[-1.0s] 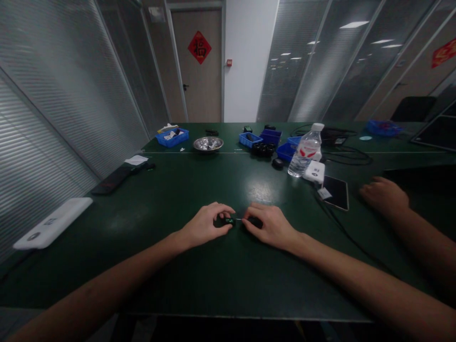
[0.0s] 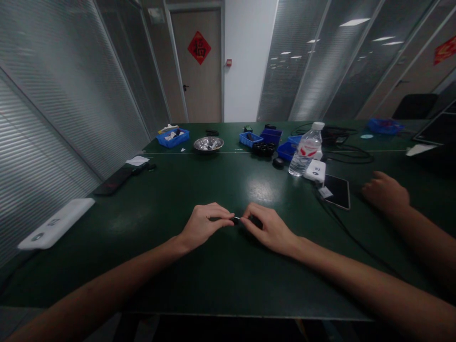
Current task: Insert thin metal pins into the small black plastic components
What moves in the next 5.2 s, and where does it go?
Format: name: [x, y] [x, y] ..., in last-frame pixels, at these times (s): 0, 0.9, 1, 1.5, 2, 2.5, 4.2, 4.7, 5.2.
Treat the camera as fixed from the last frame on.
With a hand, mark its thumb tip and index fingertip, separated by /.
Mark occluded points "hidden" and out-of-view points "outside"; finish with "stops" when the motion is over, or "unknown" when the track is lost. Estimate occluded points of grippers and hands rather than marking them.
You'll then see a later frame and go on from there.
thin metal pin: [237, 218] [239, 226] [238, 223] [238, 218] [243, 221] [249, 215] [246, 213] stops
small black plastic component: [234, 221] [237, 228] [236, 227] [234, 221] [227, 224] [224, 220] hidden [133, 188] [132, 188]
left hand: [233, 225]/[236, 219] [235, 231]/[241, 229] [235, 230]/[241, 227] [236, 228]/[241, 216] [231, 233]/[233, 225] [228, 225]/[234, 220] unknown
right hand: [244, 221]/[245, 224] [243, 228]/[243, 229] [243, 227]/[243, 229] [244, 220]/[245, 225] [250, 224]/[249, 222] [255, 216]/[257, 217] stops

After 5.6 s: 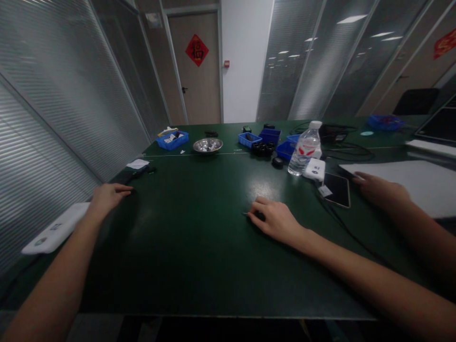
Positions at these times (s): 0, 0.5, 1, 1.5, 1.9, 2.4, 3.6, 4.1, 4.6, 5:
small black plastic component: [133, 192] [132, 192] [133, 192] [132, 192] [133, 193] [133, 193] [134, 190] [134, 191] [133, 193] [208, 207]

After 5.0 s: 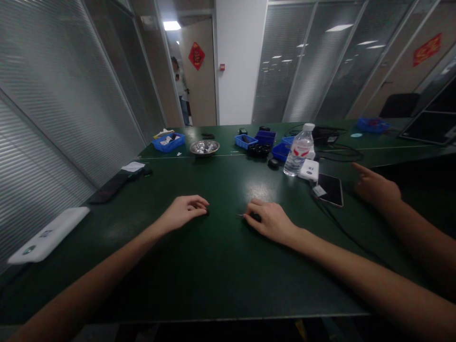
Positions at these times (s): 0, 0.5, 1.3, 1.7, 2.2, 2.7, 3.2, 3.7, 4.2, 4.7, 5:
thin metal pin: [241, 215] [239, 221] [235, 225] [237, 221] [241, 215] [240, 220] stops
small black plastic component: [206, 209] [228, 225] [233, 227] [234, 226] [233, 231] [234, 229] [234, 229] [230, 231] [162, 192] [130, 192] [129, 191]
left hand: [206, 211]/[209, 206] [231, 231]/[233, 221] [231, 230]/[234, 230] [233, 233]/[236, 223] [234, 235]/[237, 230] [231, 223]/[235, 224] [230, 224]/[233, 228] [229, 235]/[236, 233] [161, 193]/[164, 190] [127, 193]/[130, 190] [125, 192]/[128, 189]
right hand: [247, 217]/[249, 218] [246, 223]/[247, 223] [241, 227]/[243, 227] [241, 224]/[243, 224] [247, 217]/[249, 218] [247, 221]/[249, 221] stops

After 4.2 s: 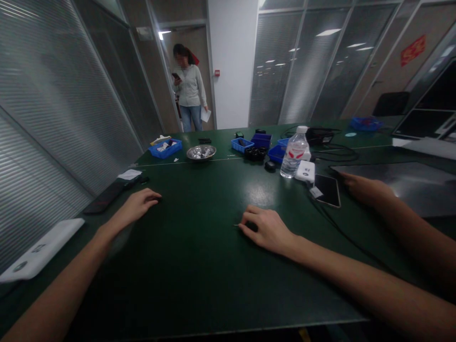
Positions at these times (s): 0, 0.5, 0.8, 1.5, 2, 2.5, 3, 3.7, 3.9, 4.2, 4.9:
small black plastic component: [159, 199] [127, 201] [126, 200] [125, 200] [125, 200] [124, 201] [124, 202] [124, 201] [124, 201] [124, 201] [133, 201]
left hand: [157, 201]/[161, 197] [123, 202]/[127, 199] [121, 201]/[125, 198] unknown

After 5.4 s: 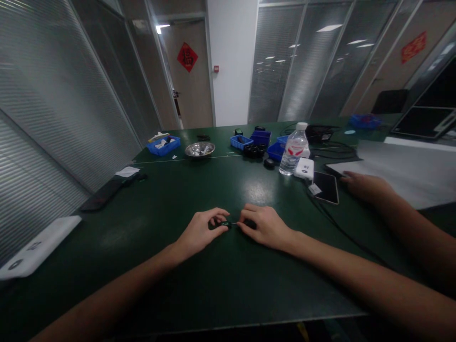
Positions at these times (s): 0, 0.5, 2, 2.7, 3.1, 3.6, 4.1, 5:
small black plastic component: [225, 225] [227, 228] [231, 230] [234, 233] [231, 227] [228, 233] [228, 233] [225, 222]
left hand: [230, 230]/[233, 217] [228, 232]/[231, 227] [230, 235]/[234, 227] [233, 235]/[238, 229] [228, 225]/[235, 223] [224, 221]/[229, 222] [221, 220]/[226, 221] [223, 226]/[230, 221]

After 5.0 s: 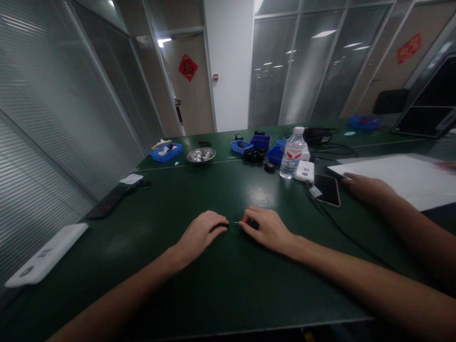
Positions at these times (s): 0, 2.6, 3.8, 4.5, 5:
small black plastic component: [226, 226] [131, 208] [130, 209] [129, 211] [133, 203]
left hand: [224, 230]/[231, 225] [134, 206]/[132, 205] [133, 209]/[131, 208] [129, 212]/[128, 212] [133, 204]/[131, 202]

